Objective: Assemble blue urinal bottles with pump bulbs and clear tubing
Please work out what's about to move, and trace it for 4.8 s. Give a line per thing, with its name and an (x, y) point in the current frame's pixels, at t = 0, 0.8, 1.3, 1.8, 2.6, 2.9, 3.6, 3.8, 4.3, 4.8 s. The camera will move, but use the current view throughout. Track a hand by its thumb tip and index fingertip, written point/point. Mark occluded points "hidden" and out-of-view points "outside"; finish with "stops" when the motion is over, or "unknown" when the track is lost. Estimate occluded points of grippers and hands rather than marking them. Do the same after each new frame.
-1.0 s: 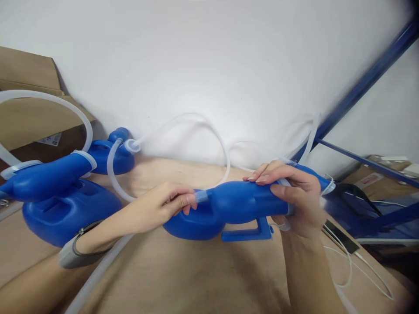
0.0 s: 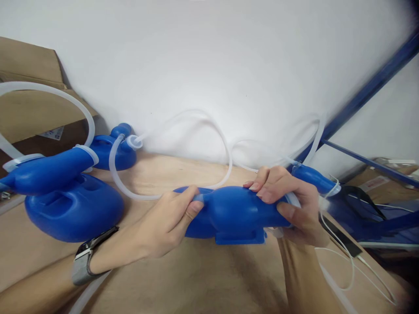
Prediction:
blue pump bulb with handle: (249, 209) (261, 218) (298, 180) (324, 182) (318, 193) (299, 196) (260, 223) (260, 228) (262, 216) (261, 216)
clear tubing: (90, 290) (106, 280) (106, 260) (136, 198) (137, 199) (132, 203) (123, 224) (123, 219) stops
small metal hose clamp: hidden hidden (198, 181) (184, 156) (190, 172) (200, 181) (209, 201) (210, 203) (208, 192) (207, 194)
left hand: (203, 200)/(191, 214) (221, 198)/(203, 226) (197, 200)/(188, 207) (193, 167)/(195, 161) (191, 180)/(197, 181) (198, 190)/(203, 195) (221, 210)/(211, 221) (222, 210)/(214, 223) (218, 196)/(222, 209) (214, 198)/(201, 220)
right hand: (276, 202)/(266, 204) (294, 215)/(281, 221) (338, 176)/(338, 173) (375, 181)/(367, 181) (369, 193)/(365, 187) (334, 195)/(333, 190) (287, 236)/(285, 257) (287, 248)/(285, 268) (288, 228)/(284, 234) (293, 230)/(286, 234)

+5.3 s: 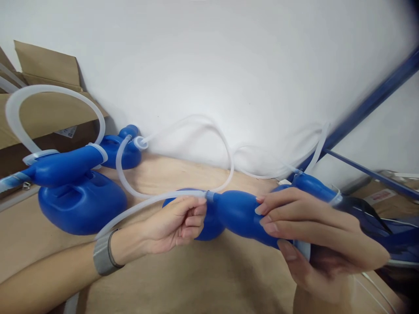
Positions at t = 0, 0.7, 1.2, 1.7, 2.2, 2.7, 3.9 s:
blue pump bulb with handle: (250, 216) (255, 222) (270, 213) (249, 200) (254, 213) (259, 219) (198, 169)
blue urinal bottle: (204, 222) (204, 222) (204, 222) (204, 222) (204, 222) (204, 222) (196, 214)
clear tubing: (128, 213) (124, 215) (126, 212) (199, 194) (136, 237) (136, 239) (130, 237)
small metal hose clamp: (206, 196) (210, 201) (223, 197) (203, 193) (204, 211) (207, 215) hidden
left hand: (211, 203)/(192, 214) (212, 198)/(193, 214) (205, 192)/(194, 203) (203, 195)/(197, 202) (207, 215)/(204, 220) (209, 223)/(205, 229) (198, 179)/(194, 191)
right hand: (272, 231)/(261, 234) (270, 237)/(262, 245) (302, 217)/(298, 216) (270, 187)/(271, 184) (287, 207)/(285, 202) (295, 216)/(293, 217) (225, 208)/(220, 197)

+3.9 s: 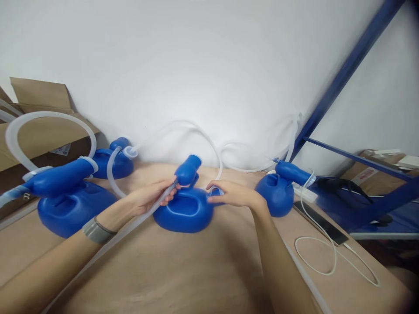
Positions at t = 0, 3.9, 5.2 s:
blue pump bulb with handle: (188, 170) (180, 145) (180, 145)
blue urinal bottle: (185, 210) (175, 167) (175, 167)
clear tubing: (121, 234) (130, 231) (130, 231)
blue urinal bottle: (275, 194) (264, 195) (207, 203)
blue pump bulb with handle: (293, 173) (288, 173) (227, 180)
clear tubing: (293, 138) (294, 134) (278, 125)
round white lid: (310, 180) (304, 181) (236, 193)
left hand: (180, 176)/(178, 188) (120, 230)/(123, 231) (184, 209)/(184, 200)
right hand: (207, 200)/(205, 191) (261, 183)/(267, 183) (215, 220)/(212, 204)

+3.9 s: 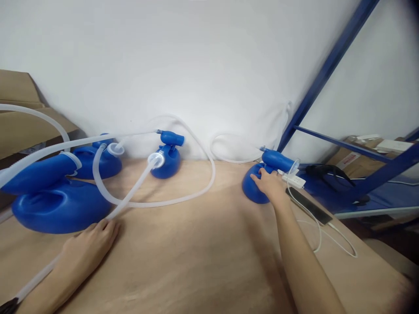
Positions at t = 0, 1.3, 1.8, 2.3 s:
blue urinal bottle: (257, 184) (200, 196) (214, 196) (214, 196)
blue pump bulb with handle: (278, 161) (219, 171) (246, 183) (244, 180)
clear tubing: (285, 122) (270, 112) (283, 138) (283, 138)
round white lid: (294, 168) (228, 184) (261, 203) (258, 198)
left hand: (110, 229)/(114, 230) (177, 203)/(177, 195) (173, 204)/(174, 193) (174, 205)/(173, 193)
right hand: (253, 173)/(259, 173) (208, 212)/(205, 196) (240, 205)/(263, 196) (234, 203)/(259, 192)

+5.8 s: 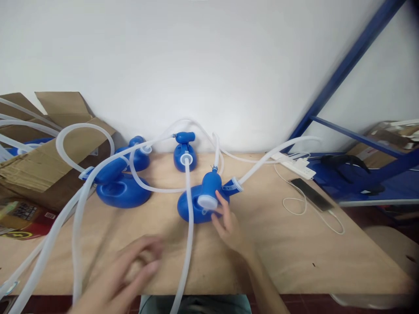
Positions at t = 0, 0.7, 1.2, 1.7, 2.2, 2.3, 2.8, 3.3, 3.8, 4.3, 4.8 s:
blue pump bulb with handle: (211, 188) (211, 188) (218, 186) (217, 204) (229, 214) (228, 215) (212, 205) (223, 208) (208, 201) (188, 202) (206, 182)
round white lid: (208, 202) (203, 199) (207, 192) (203, 204) (204, 204) (204, 204) (192, 201) (179, 197) hidden hidden hidden
white plastic ring: hidden hidden hidden hidden (214, 207) (213, 208) (197, 204) (197, 208) hidden hidden hidden
left hand: (159, 253)/(161, 233) (176, 205)/(171, 203) (222, 191)/(209, 181) (212, 201)/(205, 183) unknown
right hand: (214, 214)/(213, 191) (208, 200)/(204, 181) (226, 186)/(216, 168) (223, 202)/(212, 188) (230, 220)/(224, 201) (232, 219)/(224, 200) (218, 208)/(205, 195) (226, 210)/(217, 197) (214, 202)/(205, 191) (194, 213)/(194, 185) (215, 202)/(208, 165)

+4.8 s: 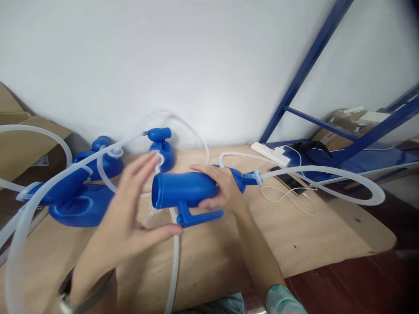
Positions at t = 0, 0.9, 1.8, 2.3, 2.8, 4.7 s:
blue pump bulb with handle: (185, 189) (161, 184) (154, 184) (154, 189) (154, 193) (124, 234)
clear tubing: (340, 173) (323, 163) (331, 169) (343, 171) (348, 174) (335, 173)
right hand: (197, 213)/(187, 168) (197, 197)/(188, 170) (199, 190)/(189, 170) (202, 189)/(194, 171) (206, 196)/(200, 174) (243, 174)/(246, 174)

